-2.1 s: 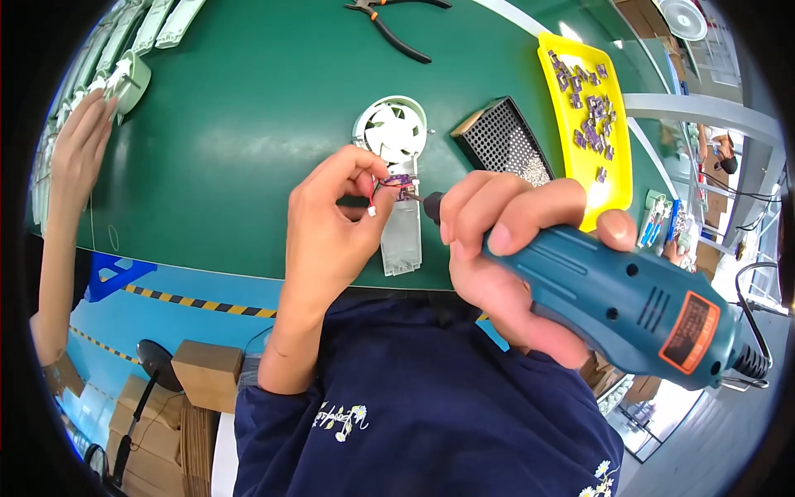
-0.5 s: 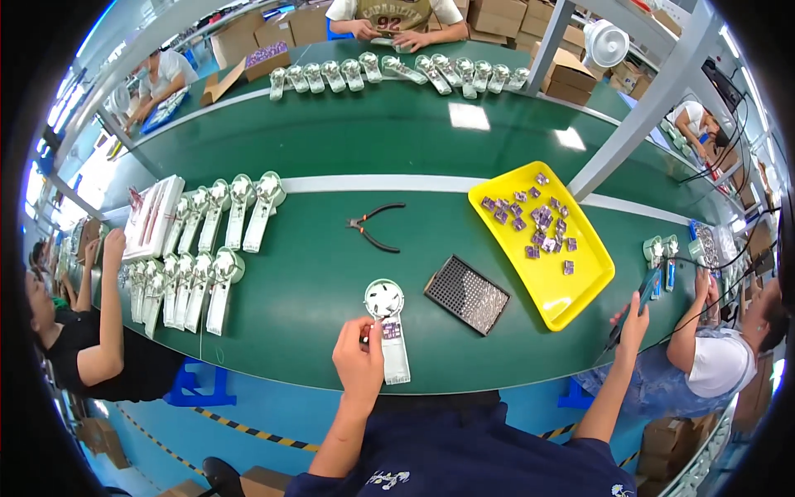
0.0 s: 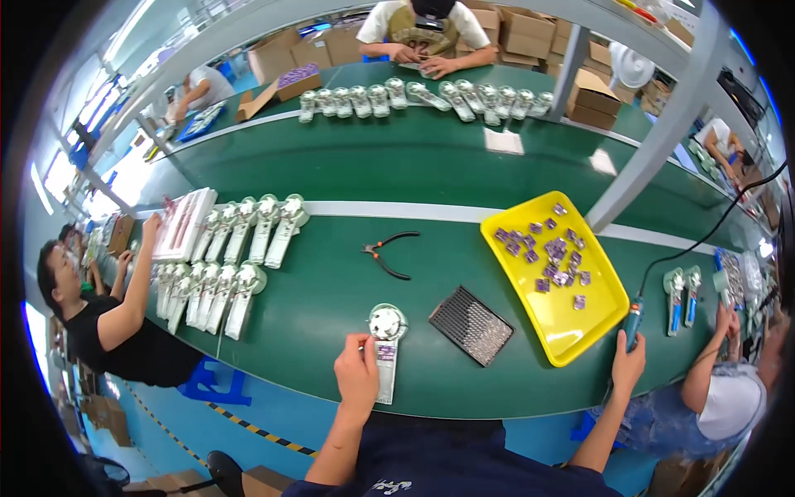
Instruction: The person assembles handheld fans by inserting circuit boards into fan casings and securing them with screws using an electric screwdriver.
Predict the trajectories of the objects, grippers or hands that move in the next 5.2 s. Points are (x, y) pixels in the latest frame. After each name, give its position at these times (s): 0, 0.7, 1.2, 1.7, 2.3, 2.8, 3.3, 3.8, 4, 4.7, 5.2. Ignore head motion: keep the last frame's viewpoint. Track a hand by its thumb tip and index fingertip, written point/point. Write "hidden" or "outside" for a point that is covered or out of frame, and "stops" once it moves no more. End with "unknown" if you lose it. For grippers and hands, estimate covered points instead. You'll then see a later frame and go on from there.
teal electric screwdriver: (631, 328) (630, 341) (637, 335) (634, 342) (634, 347) (639, 327) (636, 321) (633, 319) (643, 336) (622, 344) (622, 344)
pale green fan casing with circuit board: (386, 349) (424, 107) (429, 89) (433, 84) (438, 89) (433, 87) (433, 87) hidden hidden hidden hidden
pale green fan casing: (244, 298) (244, 298) (244, 298) (244, 298) (244, 298) (244, 298) (244, 298) (246, 297) (262, 305) (382, 345) (407, 346)
small purple circuit board: hidden hidden hidden hidden hidden hidden hidden hidden hidden (542, 282) (458, 350)
left hand: (369, 339)/(366, 340) (415, 94)/(410, 98) (421, 80)/(417, 83) (422, 77)/(419, 78) (428, 84)/(425, 84) (393, 287)/(395, 286) (244, 302)/(235, 274) (242, 290)/(244, 286) (253, 293)/(257, 290) (365, 338)/(370, 338) (391, 344)/(399, 341)
right hand: (623, 333)/(635, 334) (623, 348)/(633, 350) (620, 347)/(635, 356) (620, 346)/(634, 356) (622, 349)/(634, 357) (630, 328)/(643, 330) (631, 320)/(640, 322) (625, 318)/(635, 322) (638, 333)/(639, 340) (551, 306)/(549, 281) (459, 362)/(463, 336)

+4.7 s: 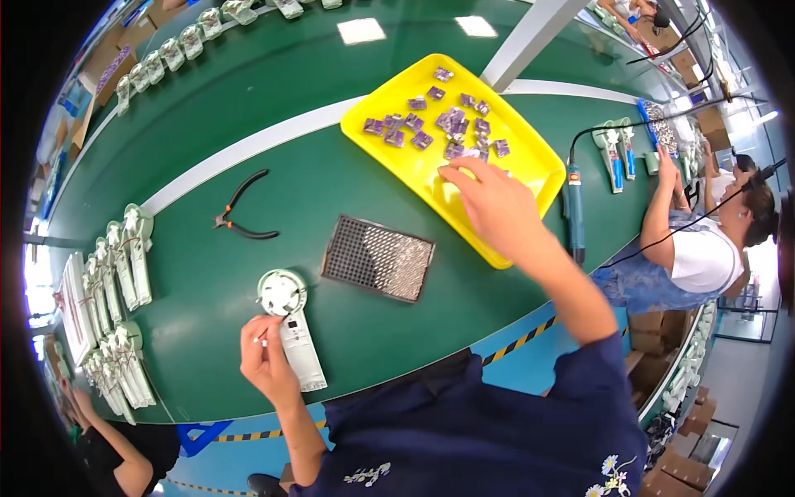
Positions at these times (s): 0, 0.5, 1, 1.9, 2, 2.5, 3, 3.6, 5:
teal electric screwdriver: (574, 217) (574, 217) (574, 217) (574, 217) (574, 217) (574, 217) (574, 217) (591, 202) (440, 244)
pale green fan casing: (292, 326) (316, 316) (316, 319) (320, 322) stops
small purple circuit board: (452, 170) (375, 306) (329, 321) stops
left hand: (271, 327)/(276, 322) (300, 322)/(306, 313) (293, 322)/(304, 315) (300, 323)/(306, 320) (299, 322)/(305, 320) (299, 326)/(305, 320) (325, 328)/(312, 321) (321, 329)/(312, 327) (326, 326)/(320, 319)
right hand: (473, 196)/(462, 167) (385, 321)/(374, 286) (346, 329)/(324, 312) (342, 332)/(326, 317) (342, 331)/(327, 318) (342, 331)/(327, 318) (340, 333)/(325, 318) (576, 207)/(598, 194) (499, 258)/(449, 166)

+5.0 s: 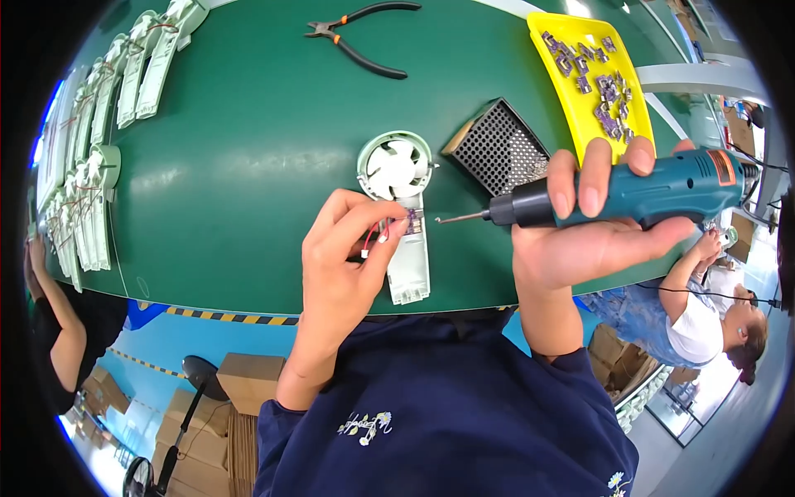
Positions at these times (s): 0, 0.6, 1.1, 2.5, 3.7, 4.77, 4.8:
teal electric screwdriver: (621, 195) (598, 179) (614, 228) (590, 178) (605, 336) (600, 341) (599, 340)
pale green fan casing: (402, 214) (405, 219) (406, 219) (407, 225) (408, 228) stops
small purple circuit board: (409, 222) (411, 227) (411, 226) (413, 233) (415, 236) stops
left hand: (399, 224)/(397, 211) (403, 230)/(406, 216) (405, 233)/(403, 218) (406, 239)/(407, 225) (405, 238)/(408, 223) (416, 243)/(410, 226) (419, 243)/(412, 226)
right hand: (695, 244)/(686, 143) (676, 222)/(653, 118) (667, 326)/(698, 161) (678, 350)/(589, 164) (605, 462)/(592, 360) (602, 428)/(724, 292) (604, 428)/(724, 288)

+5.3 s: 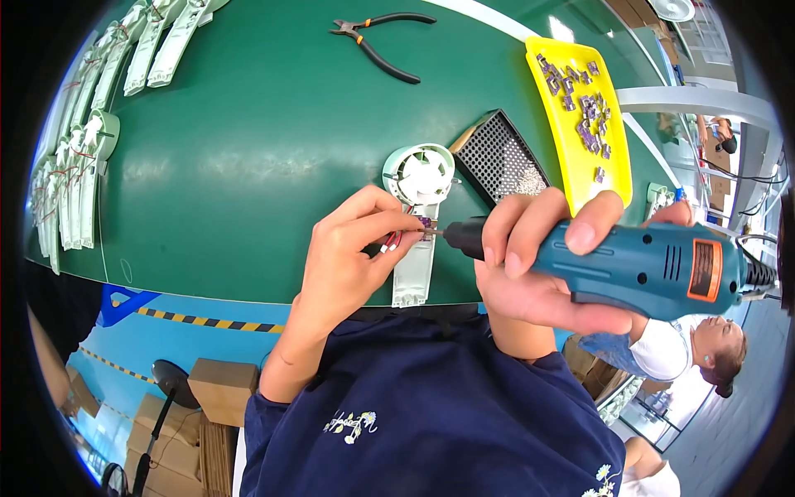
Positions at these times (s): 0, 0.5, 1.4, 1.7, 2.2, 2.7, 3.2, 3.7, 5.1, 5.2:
teal electric screwdriver: (609, 261) (610, 313) (593, 327) (577, 344) (554, 361) (577, 305) (639, 279) (617, 238) (623, 217) (616, 220)
pale green fan casing: (416, 222) (416, 222) (416, 223) (416, 222) (419, 222) (410, 214) (403, 190) (417, 31) outside outside
small purple circuit board: (420, 229) (423, 227) (423, 227) (423, 226) (423, 228) (419, 223) (416, 197) (429, 30) hidden hidden
left hand: (411, 234)/(415, 223) (417, 234)/(417, 218) (413, 234)/(415, 219) (413, 233)/(416, 218) (418, 233)/(415, 224) (407, 230)/(410, 217) (405, 206)/(409, 188) (418, 30)/(416, 21) outside outside
right hand: (628, 359)/(691, 205) (597, 398)/(697, 281) (569, 403)/(683, 292) (545, 413)/(672, 314) (518, 416)/(656, 337) (583, 362)/(624, 259) (669, 320)/(684, 262) (637, 254)/(638, 214) (635, 228)/(628, 188) (628, 233)/(620, 198)

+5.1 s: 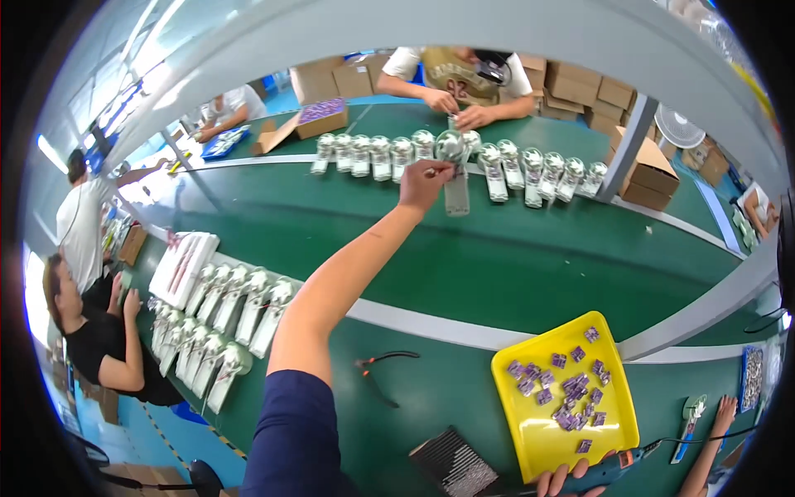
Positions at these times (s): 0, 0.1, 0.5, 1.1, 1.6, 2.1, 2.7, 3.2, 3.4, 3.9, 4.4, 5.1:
teal electric screwdriver: (594, 476) (593, 478) (574, 482) hidden hidden (621, 474) outside outside outside outside outside (642, 478)
pale green fan casing: (455, 171) (420, 185) (324, 220) (322, 168) (318, 163) (313, 156) stops
left hand: (451, 172)/(449, 168) (413, 186)/(413, 181) (315, 222)/(315, 217) (313, 157)/(313, 155) (314, 160)/(307, 155) (304, 190)/(312, 177) outside outside outside outside outside (208, 380)/(220, 358)
right hand: (610, 481)/(603, 449) (607, 484)/(601, 456) (602, 481)/(608, 452) (669, 481)/(636, 461) (658, 473)/(628, 456) (658, 482)/(643, 455) outside/(626, 496) outside/(625, 467) outside/(615, 469) outside/(598, 477) outside/(591, 487) (653, 468)/(643, 460)

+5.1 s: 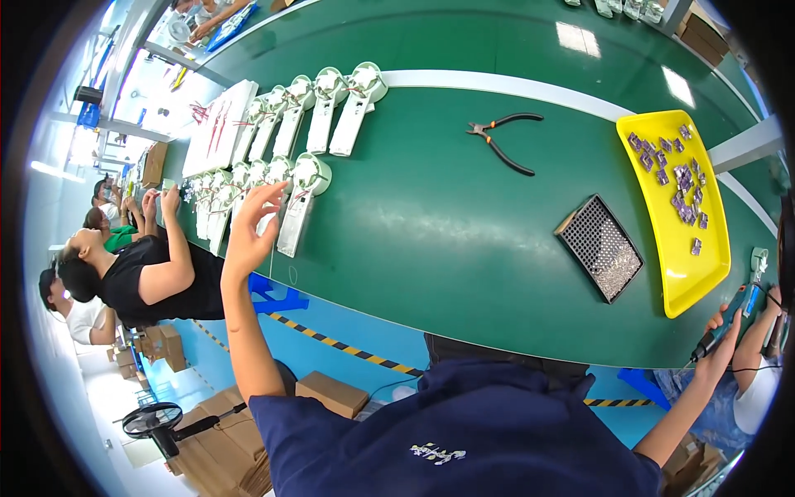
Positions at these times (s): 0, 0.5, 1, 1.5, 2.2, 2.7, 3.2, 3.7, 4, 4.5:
teal electric screwdriver: (733, 317) (710, 308) stops
pale green fan casing: (301, 201) (291, 203) (310, 202) (340, 214) (503, 272) (503, 273) (522, 273) stops
small purple circuit board: (696, 246) (696, 246) (696, 246) (696, 246) (693, 247) (596, 302) (531, 278) stops
left hand: (273, 222)/(287, 183) (283, 210)/(293, 192) (305, 195)/(311, 187) (328, 203)/(330, 191) (492, 270)/(501, 261) (492, 273)/(498, 263) (502, 265)/(509, 256) stops
right hand: (738, 312)/(728, 302) (720, 290)/(714, 289) (712, 296)/(730, 306) (704, 295)/(725, 301) (692, 253)/(704, 240) (583, 328)/(590, 285) (532, 295)/(535, 265) stops

